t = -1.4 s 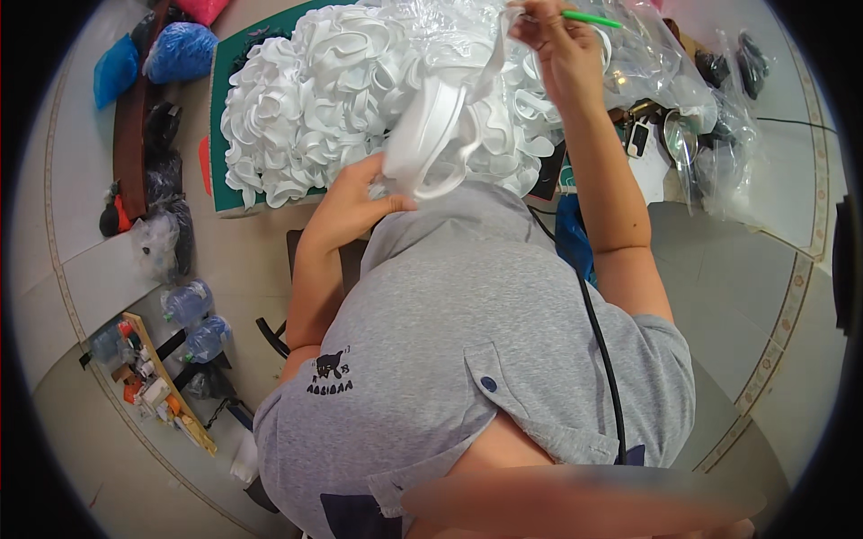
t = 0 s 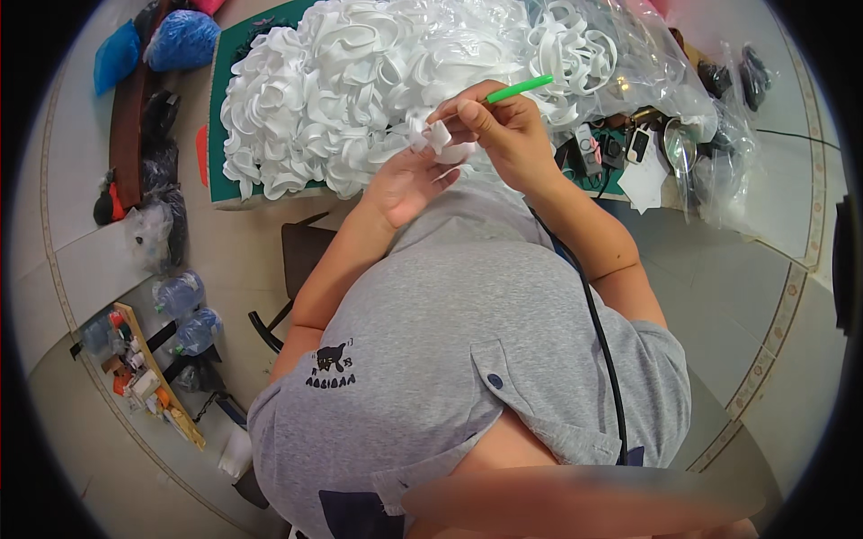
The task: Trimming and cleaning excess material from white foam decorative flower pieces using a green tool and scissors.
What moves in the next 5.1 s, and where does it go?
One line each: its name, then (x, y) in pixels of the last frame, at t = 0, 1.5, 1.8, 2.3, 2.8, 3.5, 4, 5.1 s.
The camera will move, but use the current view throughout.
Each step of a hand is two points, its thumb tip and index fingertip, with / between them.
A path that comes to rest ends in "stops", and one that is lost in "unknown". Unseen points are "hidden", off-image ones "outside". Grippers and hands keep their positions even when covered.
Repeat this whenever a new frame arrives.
green-handled pick tool: (510, 92) (491, 122) (489, 136) (488, 144) (485, 152) (480, 113) (508, 85) (493, 73)
white looped foam strip: (440, 141) (405, 136) (411, 134) (407, 138) (411, 139) (409, 116) (418, 133) (423, 160)
left hand: (425, 139)/(442, 130) (408, 131)/(409, 119) (413, 135)/(416, 119) (411, 138)/(409, 123) (412, 139)/(412, 119) (405, 127)/(403, 132) (390, 131)/(411, 124) (411, 137)/(416, 134)
right hand: (469, 102)/(454, 107) (444, 120)/(440, 111) (442, 135)/(439, 125) (442, 144)/(438, 131) (441, 148)/(435, 137) (437, 120)/(432, 113) (471, 92)/(460, 91) (464, 88)/(454, 94)

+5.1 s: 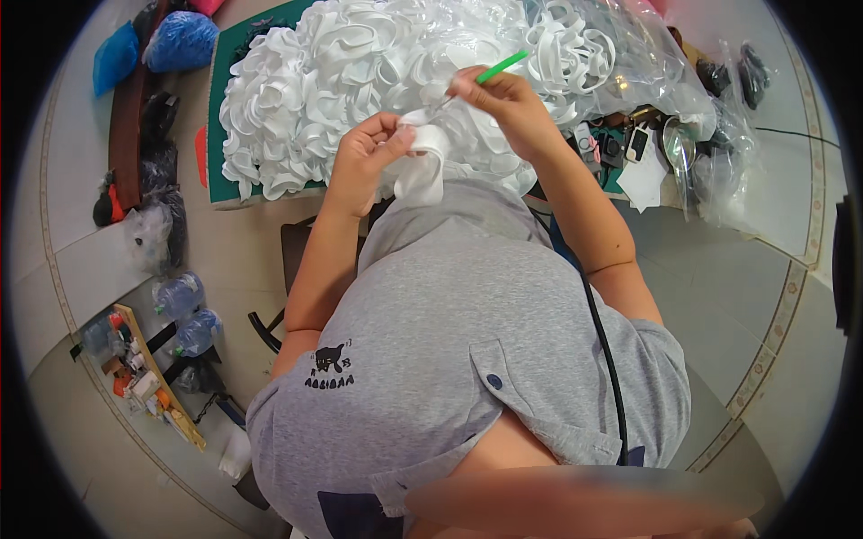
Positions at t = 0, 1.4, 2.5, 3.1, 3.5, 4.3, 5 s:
green-handled pick tool: (492, 71) (568, 83) (532, 103) (506, 124) (623, 138) (620, 148) (537, 167)
small pink-handled scissors: (588, 141) (588, 141) (588, 141) (588, 141) (588, 141) (592, 150) (497, 165)
white looped foam strip: (422, 158) (456, 90) (417, 117) (416, 133) (366, 146) (419, 153) (423, 167)
left hand: (410, 135)/(415, 132) (300, 112)/(312, 114) (423, 128)/(437, 100) (413, 118)/(423, 116) (376, 136)/(374, 133) (421, 137)/(433, 135) (429, 142)/(444, 144)
right hand: (463, 86)/(453, 92) (534, 64)/(524, 69) (490, 77)/(478, 92) (469, 123)/(470, 127) (613, 130)/(614, 130) (590, 153)/(586, 142) (525, 183)/(505, 156)

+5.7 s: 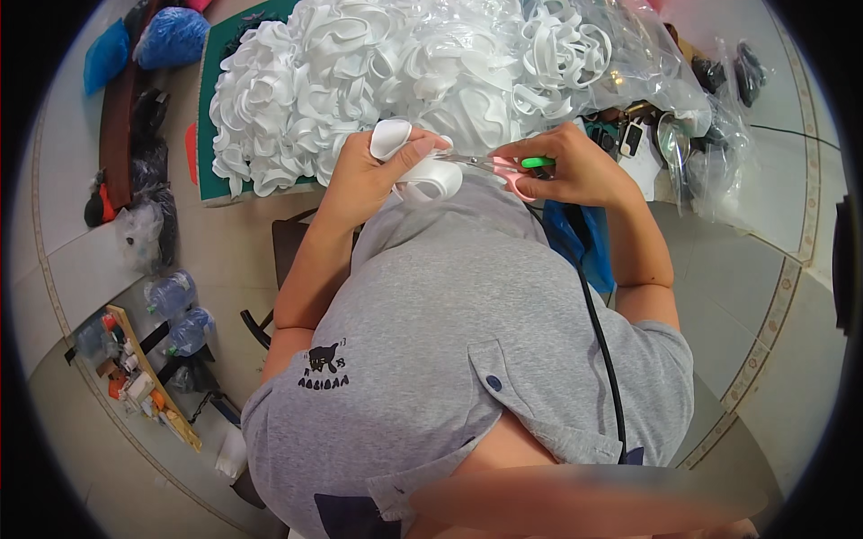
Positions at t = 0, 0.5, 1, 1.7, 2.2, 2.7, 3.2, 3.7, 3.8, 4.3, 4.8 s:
green-handled pick tool: (535, 162) (538, 159) (529, 159) (481, 135) (632, 52) (609, 144) (581, 138) (565, 93) (597, 83) (608, 127) (552, 179)
small pink-handled scissors: (491, 164) (495, 171) (487, 168) (464, 155) (619, 47) (594, 141) (561, 160) (565, 179) (565, 179) (565, 179) (563, 164)
white looped foam strip: (419, 164) (419, 168) (422, 167) (409, 138) (585, 62) hidden hidden hidden hidden hidden hidden
white coiled foam strip: hidden hidden hidden hidden hidden (383, 146) (399, 115) (413, 106) (411, 103) (449, 121) (413, 133)
left hand: (426, 141)/(441, 144) (429, 144)/(442, 145) (432, 146)/(444, 149) (421, 128)/(427, 124) (380, 138)/(367, 123) (384, 157)/(379, 140) (361, 104)/(375, 91) (408, 124)/(403, 100) (401, 124)/(397, 98) (409, 115)/(427, 97) (374, 121)/(390, 107)
right hand: (521, 183)/(500, 157) (526, 188)/(505, 160) (520, 185)/(497, 157) (456, 166)/(457, 141) (608, 48)/(620, 43) (596, 136)/(604, 147) (568, 137)/(575, 146) (530, 81)/(517, 83) (564, 69)/(547, 63) (577, 112)/(567, 106) (554, 173)/(561, 170)

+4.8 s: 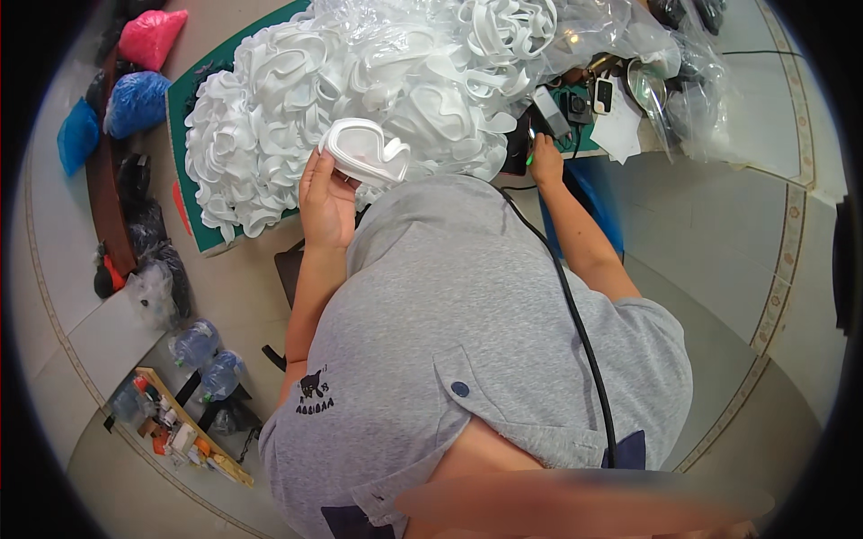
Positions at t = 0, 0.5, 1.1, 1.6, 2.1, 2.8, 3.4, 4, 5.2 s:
green-handled pick tool: (531, 155) (536, 121) (530, 145) (471, 137) (422, 144) (398, 82) (386, 132) outside (398, 102)
white coiled foam strip: (365, 151) (357, 147) (364, 139) (382, 146) (364, 178) (247, 161) (286, 143) (334, 143) (338, 141)
left hand: (324, 151)/(337, 132) (323, 149)/(333, 132) (341, 150)/(345, 134) (363, 152)/(372, 131) (350, 164)/(372, 145) (230, 182)/(227, 165) (292, 163)/(287, 146) (256, 193)/(281, 191) (301, 156)/(318, 128)
right hand: (532, 149)/(538, 144) (525, 115)/(534, 114) (525, 134)/(534, 134) (411, 123)/(401, 115) (378, 166)/(383, 148) (371, 105)/(366, 111) (327, 159)/(322, 147) outside (366, 126)/(371, 116)

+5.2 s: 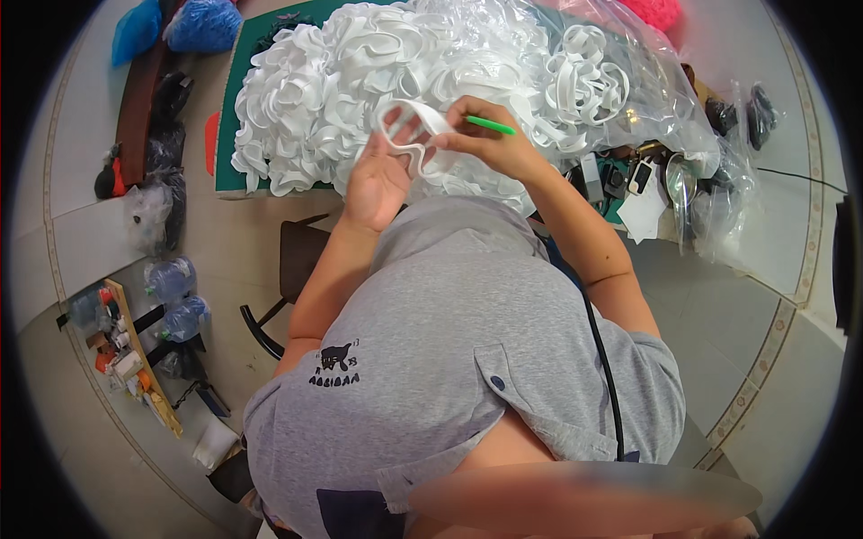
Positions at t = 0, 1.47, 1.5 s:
green-handled pick tool: (484, 123) (505, 135) (503, 136)
white coiled foam strip: (415, 135) (410, 107) (409, 107)
left hand: (376, 134)/(398, 115) (394, 127)/(402, 103) (395, 128)/(402, 104)

